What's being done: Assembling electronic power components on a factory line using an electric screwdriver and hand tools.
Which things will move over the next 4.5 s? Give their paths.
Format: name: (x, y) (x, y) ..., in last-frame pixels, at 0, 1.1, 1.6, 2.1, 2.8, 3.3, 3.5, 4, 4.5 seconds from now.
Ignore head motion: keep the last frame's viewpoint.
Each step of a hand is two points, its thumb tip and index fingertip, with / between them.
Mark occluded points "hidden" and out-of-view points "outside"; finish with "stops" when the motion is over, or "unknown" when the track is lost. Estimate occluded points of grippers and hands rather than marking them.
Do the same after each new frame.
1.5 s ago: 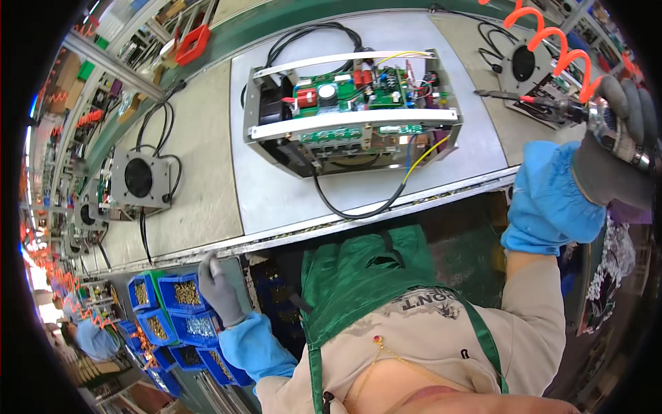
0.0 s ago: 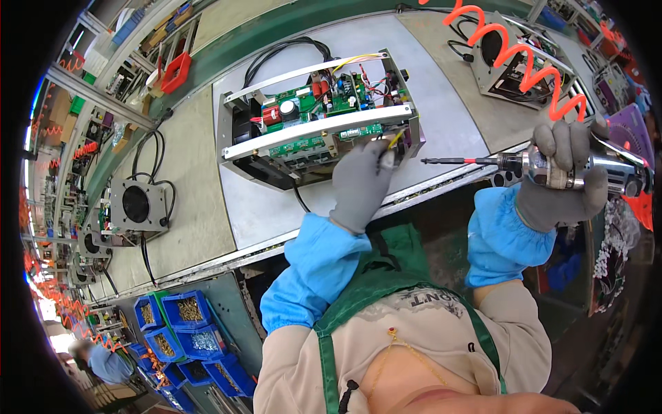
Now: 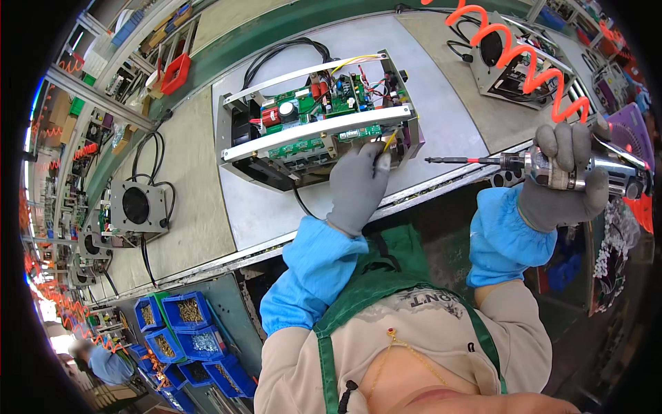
pneumatic screwdriver with orange coiled hose: (555, 168) (444, 84) (443, 86) (553, 98) (535, 59) (501, 39) (484, 31) (483, 21) (469, 12)
left hand: (386, 158)/(381, 150) (397, 135)/(388, 133) (400, 111)/(386, 105) (389, 66)/(387, 61) (396, 109)/(406, 100) (398, 114)/(407, 106) (400, 110)/(407, 100) (398, 135)/(407, 94) (398, 138)/(406, 99)
right hand: (602, 186)/(603, 117) (432, 124)/(409, 87) (429, 130)/(406, 95) (537, 92)/(520, 35) (577, 68)/outside (535, 31)/outside (503, 10)/outside (489, 10)/outside (448, 24)/outside

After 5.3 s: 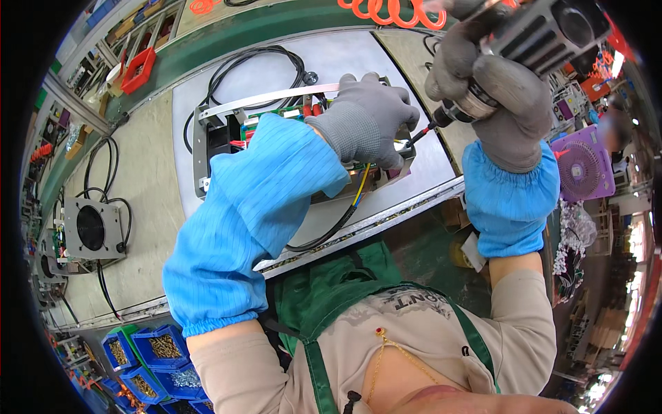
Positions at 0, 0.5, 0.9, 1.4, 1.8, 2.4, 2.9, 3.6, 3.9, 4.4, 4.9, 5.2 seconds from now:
pneumatic screwdriver with orange coiled hose: (494, 83) (496, 75) (494, 74) (494, 77) (486, 74) (495, 55) (404, 85) (361, 103) (354, 108) (374, 97) (297, 45) (298, 44)
open power unit with two silver top rails: (302, 135) (302, 135) (302, 135) (302, 135) (302, 135) (305, 141) (286, 153) (253, 183) stops
left hand: (390, 166)/(401, 126) (393, 144)/(401, 121) (390, 134)/(393, 125) (391, 134)/(390, 125) (342, 136)/(353, 102) (232, 196)/(216, 182) (206, 178)/(196, 154) (162, 282)/(153, 275) (208, 340)/(198, 339) (189, 333)/(187, 331) (167, 179)/(186, 166) (166, 173)/(185, 161)
right hand: (487, 58)/(448, 4) (496, 51)/(479, 18) (507, 55)/(483, 17) (510, 57)/(473, 16) (501, 49)/(473, 30) (492, 38)/(450, 8) (406, 122)/(389, 104) (334, 121)/(335, 93) (331, 133)/(327, 104) (343, 109)/(344, 81) (421, 1)/outside (400, 2)/outside

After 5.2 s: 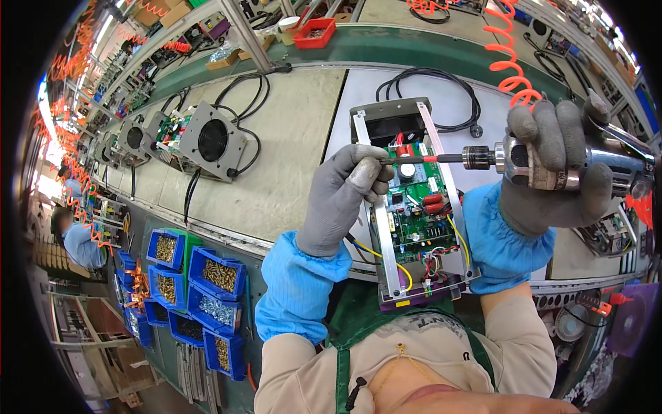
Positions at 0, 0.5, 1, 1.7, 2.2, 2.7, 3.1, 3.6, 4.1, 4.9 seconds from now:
pneumatic screwdriver with orange coiled hose: (553, 164) (570, 151) (546, 98) (461, 28) (468, 32) (440, 22) (427, 35) (459, 44) (500, 60) (446, 72)
left hand: (371, 159)/(381, 156) (399, 145)/(396, 116) (418, 141)/(408, 109) (414, 140)/(408, 115) (418, 140)/(407, 115) (416, 139)/(407, 116) (414, 143)/(408, 108) (242, 279)/(241, 272) (263, 268)/(264, 261) (324, 146)/(350, 144)
right hand: (609, 182)/(599, 80) (625, 172)/(613, 99) (561, 91)/(547, 38) (431, 23)/(423, 6) (433, 47)/(430, 44) (432, 8)/outside (407, 8)/outside unknown

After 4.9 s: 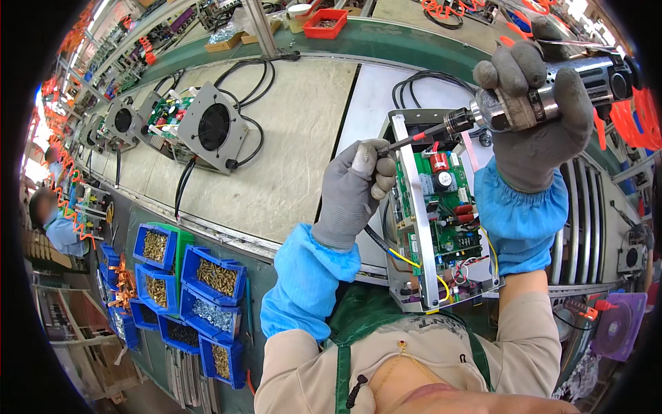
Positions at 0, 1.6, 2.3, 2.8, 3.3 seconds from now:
pneumatic screwdriver with orange coiled hose: (528, 103) (521, 86) (571, 137) (598, 178) (591, 140)
teal-handled hand tool: (249, 305) (249, 305) (247, 300) (243, 300) (343, 87)
left hand: (363, 146)/(385, 146) (400, 144)/(399, 124) (256, 307)/(247, 302) (246, 313)/(239, 303) (346, 93)/(346, 87)
right hand: (577, 83)/(530, 12) (574, 62)/(531, 5) unknown

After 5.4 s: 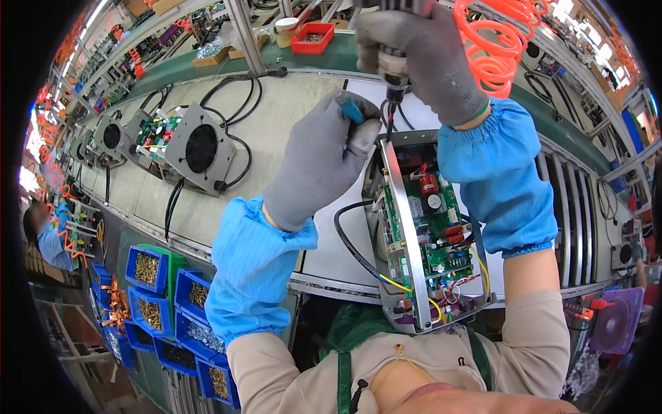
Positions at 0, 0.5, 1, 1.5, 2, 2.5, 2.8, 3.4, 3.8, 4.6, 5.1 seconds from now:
pneumatic screwdriver with orange coiled hose: (394, 50) (398, 62) (403, 57) (412, 60) (441, 49) (595, 283) (598, 349) (545, 323) (553, 332) (560, 298) (567, 299)
open power unit with two silver top rails: (427, 228) (427, 228) (427, 228) (427, 228) (427, 228) (438, 229) (450, 189) (468, 194) (528, 212) (547, 213) (544, 211)
teal-handled hand tool: (355, 114) (347, 123) (350, 112) (225, 207) (267, 310) (259, 324) stops
light gray pallet board: (352, 202) (352, 202) (352, 202) (352, 202) (352, 202) (352, 202) (352, 202) (452, 260) (490, 256) (503, 231) (507, 227)
left hand: (377, 124)/(366, 117) (367, 129)/(360, 123) (370, 118)/(362, 112) (241, 201)/(239, 189) (271, 320)/(262, 314) (409, 322)/(404, 302) (478, 274)/(466, 256) (319, 238)/(309, 228) (385, 231)/(377, 224) (478, 141)/(483, 128) (448, 210)/(435, 209)
right hand: (360, 23)/(356, 17) (365, 21)/(365, 15) (370, 14)/(372, 13) (406, 12)/(396, 20) (451, 15)/outside unknown

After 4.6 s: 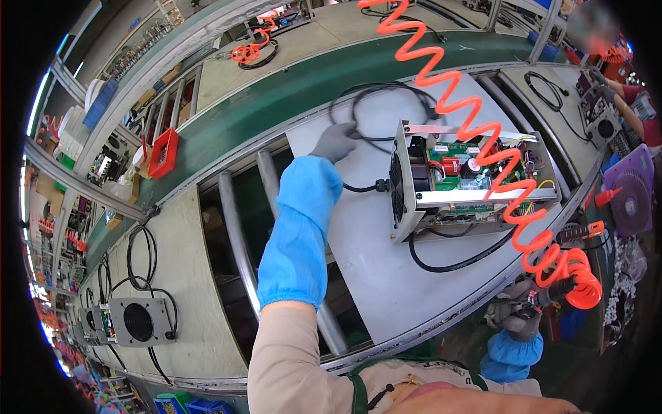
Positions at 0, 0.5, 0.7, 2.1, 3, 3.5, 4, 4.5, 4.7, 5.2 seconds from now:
pneumatic screwdriver with orange coiled hose: (528, 303) (523, 333) (528, 348) (487, 298) (495, 303) (490, 361) (490, 361) (490, 361) hidden hidden
open power unit with two silver top rails: (471, 181) (469, 177) (471, 177) (534, 207) stops
light gray pallet board: (419, 243) (426, 234) (431, 229) (488, 212) stops
open power unit with fan and purple panel: (132, 322) (132, 322) (132, 322) (136, 318) (172, 304) (240, 271) (257, 271) (266, 304) (256, 320) (249, 317)
beige pallet board: (176, 295) (176, 295) (176, 295) (191, 308) (241, 311) (285, 304) stops
left hand: (350, 144)/(350, 124) (354, 246)/(346, 247) (335, 247)/(327, 253) (180, 319)/(175, 319) (249, 302)/(240, 304) (252, 327)/(245, 319) (234, 307)/(222, 308) (243, 330)/(234, 332) (255, 339)/(251, 341) (251, 330)/(245, 322)
right hand: (506, 324)/(511, 297) (482, 346)/(482, 321) (479, 356)/(482, 331) (480, 292)/(483, 271) (487, 291)/(494, 272) (419, 354)/(420, 342) (330, 257)/(316, 235) (352, 284)/(334, 263) (343, 311)/(328, 290) (236, 346)/(227, 344)

